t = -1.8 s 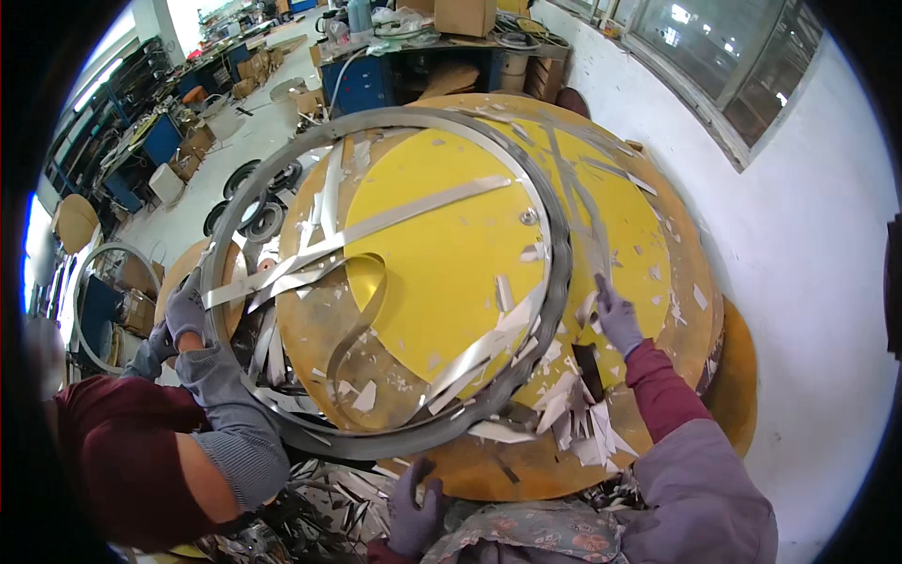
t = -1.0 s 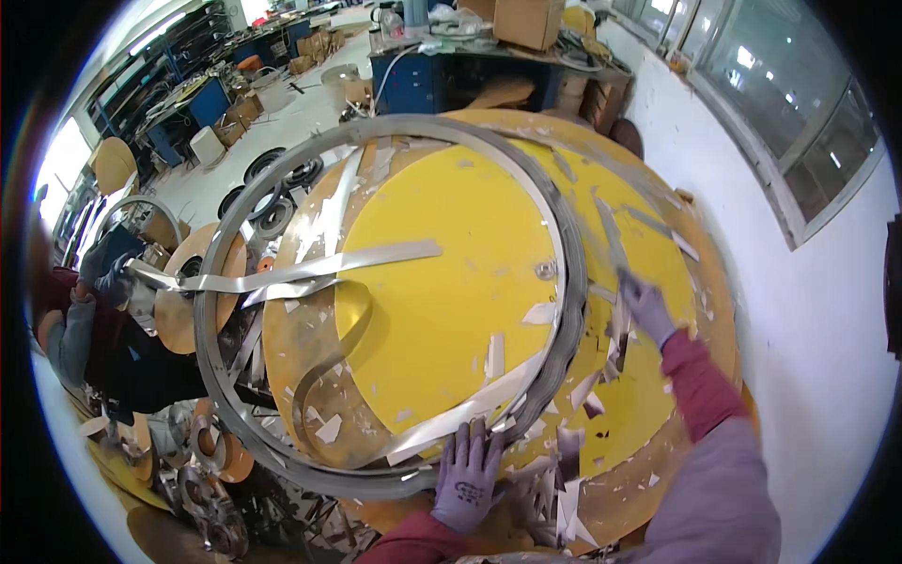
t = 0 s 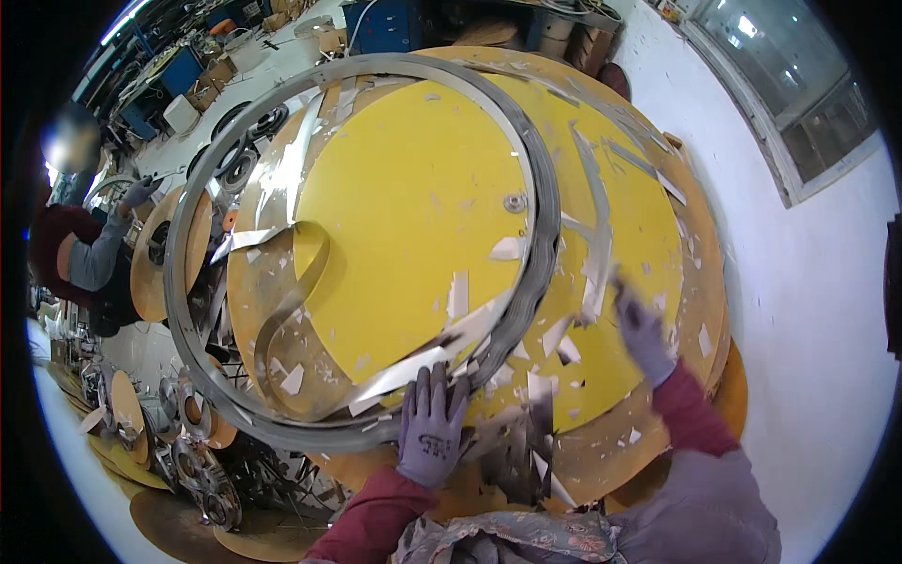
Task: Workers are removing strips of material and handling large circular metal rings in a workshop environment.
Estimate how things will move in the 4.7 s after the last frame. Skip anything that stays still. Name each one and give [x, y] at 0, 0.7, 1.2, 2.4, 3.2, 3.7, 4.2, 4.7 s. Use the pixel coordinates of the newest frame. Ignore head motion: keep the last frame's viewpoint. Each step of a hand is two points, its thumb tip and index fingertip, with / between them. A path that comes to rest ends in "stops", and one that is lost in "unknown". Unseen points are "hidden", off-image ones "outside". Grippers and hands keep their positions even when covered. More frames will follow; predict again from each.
long flat metal blade: [609, 254] [744, 408] [465, 427] [411, 462] [511, 295] [399, 423] [357, 452] [355, 434]
curled metal strip: [303, 285] [303, 285] [303, 285] [328, 241] [294, 520] hidden hidden hidden
left hand: [468, 431]/[456, 379] [303, 439]/[290, 390] [312, 446]/[301, 398] [302, 350]/[311, 327] [286, 547]/[284, 534] [422, 531]/[404, 522] [483, 552]/[469, 550] [452, 550]/[439, 548]
right hand: [623, 291]/[625, 265] [558, 506]/[592, 480] [426, 524]/[452, 514] [333, 528]/[359, 528] [547, 494]/[555, 464] [553, 431]/[521, 423] [501, 423]/[453, 434] [439, 456]/[397, 457]

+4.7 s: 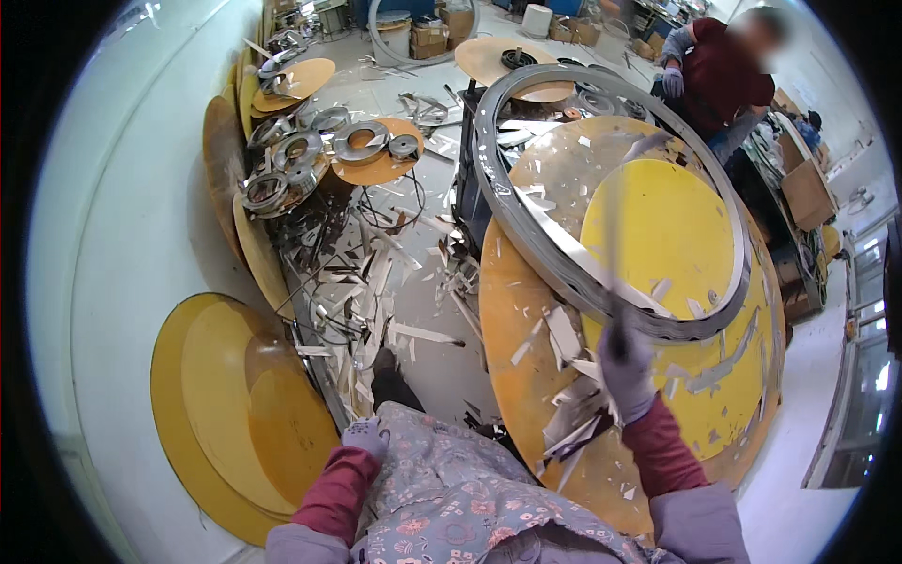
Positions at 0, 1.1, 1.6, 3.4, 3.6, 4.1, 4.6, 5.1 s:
long flat metal blade: [615, 254] [540, 150] [496, 117] [714, 354] [700, 347] [753, 321] [734, 370] hidden
left hand: [387, 434]/[376, 423] [359, 263]/[355, 264] [379, 171]/[380, 167] [490, 124]/[512, 123] [489, 128]/[511, 117] [493, 127]/[511, 116] [464, 134]/[459, 111] [475, 145]/[479, 158]
right hand: [615, 326]/[619, 289] [500, 229]/[518, 194] [451, 171]/[472, 151] [634, 395]/[667, 396] [620, 404]/[652, 395] [705, 412]/[734, 396] [683, 435]/[710, 420] [619, 200]/[647, 190]

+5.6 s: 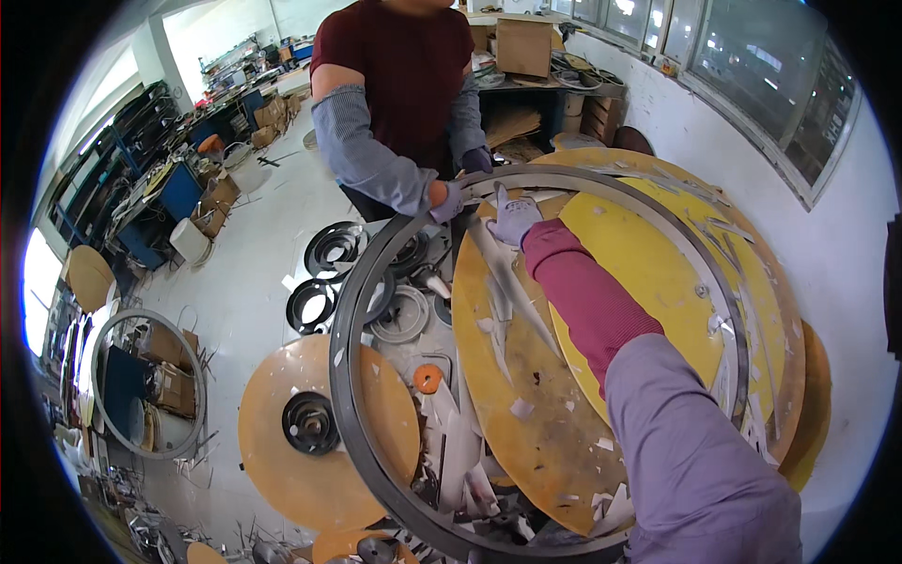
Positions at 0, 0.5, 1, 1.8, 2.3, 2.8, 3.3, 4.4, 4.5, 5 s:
large metal ring: [538, 364] [527, 373] [533, 358] [519, 344] [473, 342] [343, 400] [331, 359] [242, 351] [234, 349] [210, 327]
left hand: [469, 545]/[475, 538] [464, 544]/[483, 531] [465, 535]/[481, 513] outside/[523, 543] outside outside [253, 551]/[262, 520] [177, 473]/[186, 467] [170, 466]/[178, 461] [157, 440]/[166, 437]
right hand: [486, 224]/[503, 185] [542, 501]/[521, 485] outside/[568, 520] [636, 561]/[619, 534] outside outside outside/[386, 558] [177, 518]/[204, 482] [166, 507]/[191, 473] [142, 449]/[168, 435]

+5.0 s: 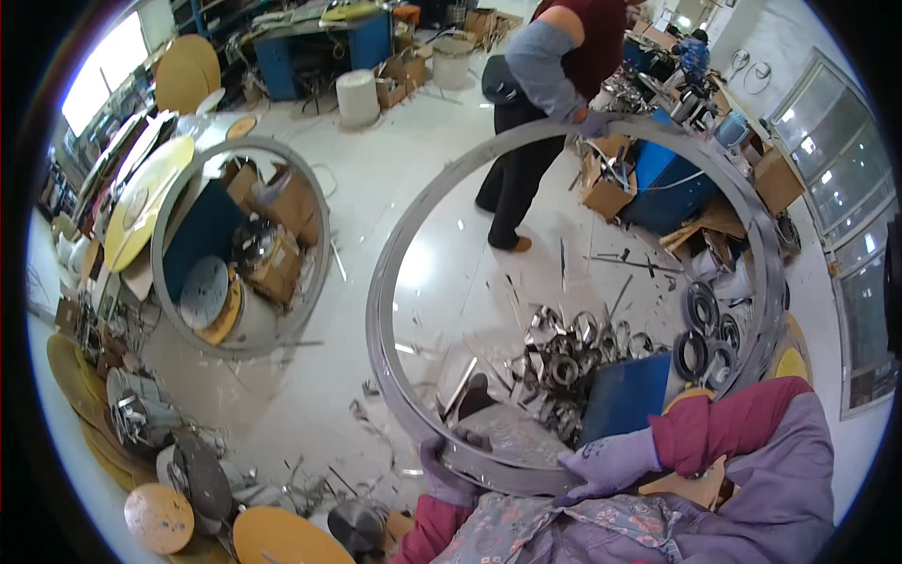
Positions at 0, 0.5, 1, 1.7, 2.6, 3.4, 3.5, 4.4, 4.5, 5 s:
large metal ring: [575, 303] [572, 211] [560, 135] [537, 59] [541, 19] [553, 13] [555, 11] [552, 1] stops
left hand: [435, 439]/[460, 437] [422, 329]/[447, 334] [433, 187]/[452, 199] [467, 91]/[482, 97] [509, 38]/[519, 44] [521, 28]/[530, 34] [520, 28]/[530, 29] [533, 15]/[539, 19] [534, 15]/[539, 18] [539, 11]/[544, 12]
right hand: [563, 503]/[575, 464] [553, 369]/[544, 341] [524, 197]/[522, 201] [538, 79]/[532, 86] [545, 21]/[546, 26] [552, 11]/[550, 15] [553, 9]/[550, 13] [557, 1]/[555, 4] stops

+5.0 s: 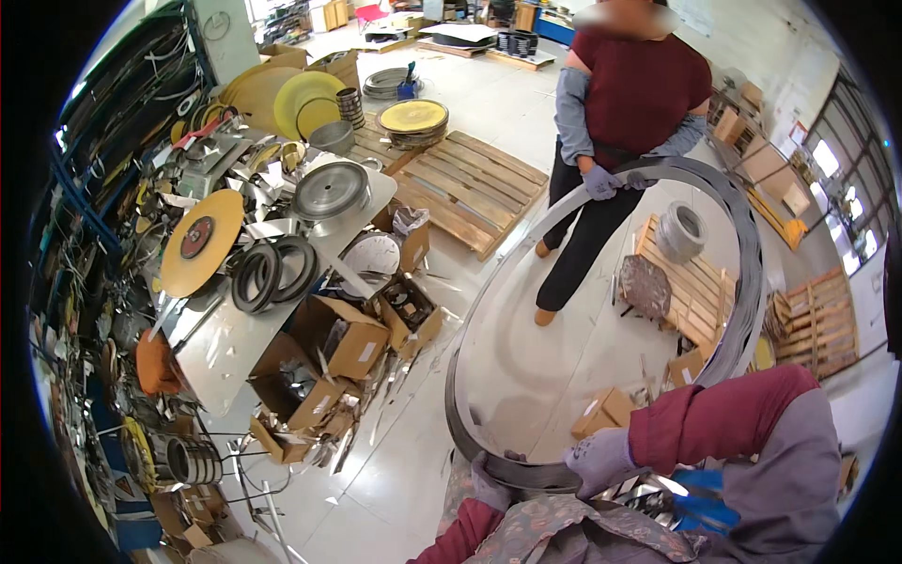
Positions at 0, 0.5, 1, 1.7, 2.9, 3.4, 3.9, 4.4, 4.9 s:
large metal ring: [606, 319] [592, 188] [548, 139] [471, 132] [473, 179] stops
left hand: [480, 455]/[506, 454] [508, 295]/[527, 299] [503, 242]/[518, 242] [429, 197]/[441, 197] [440, 243]/[439, 249] [430, 240]/[430, 248] [434, 252]/[430, 260] [440, 245]/[427, 252] [466, 232]/[462, 241]
right hand: [583, 497]/[581, 466] [599, 282]/[597, 272] [561, 198]/[563, 194] [472, 175]/[477, 172] [535, 220]/[540, 232] [546, 226]/[540, 235] [548, 240]/[539, 246] [552, 247]/[543, 252] [589, 228]/[587, 233]

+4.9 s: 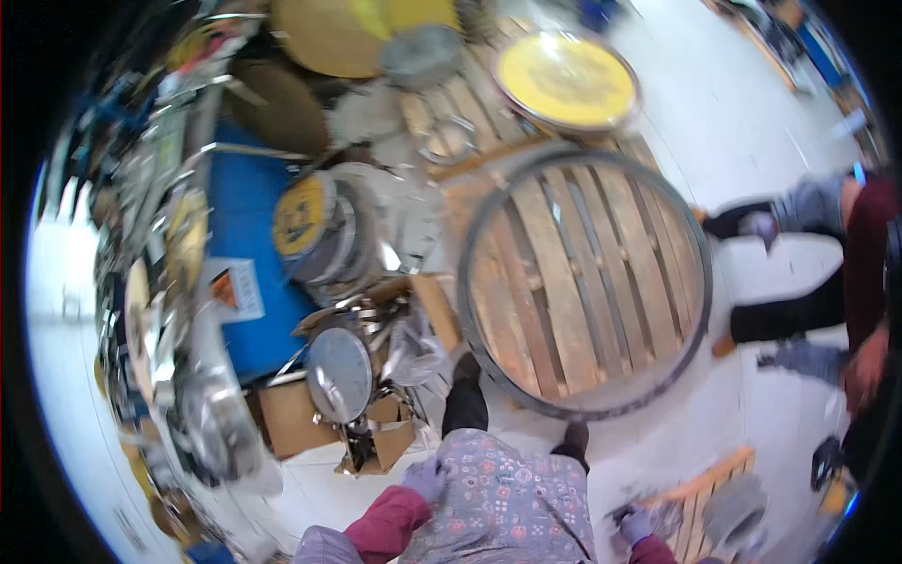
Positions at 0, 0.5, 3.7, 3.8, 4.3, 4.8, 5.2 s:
left hand: [448, 470]/[439, 467] outside [221, 507]/[225, 503] [235, 517]/[234, 510] [263, 541]/[260, 531] outside outside
right hand: [624, 517]/[617, 519] [665, 426]/[666, 423] outside outside outside outside outside

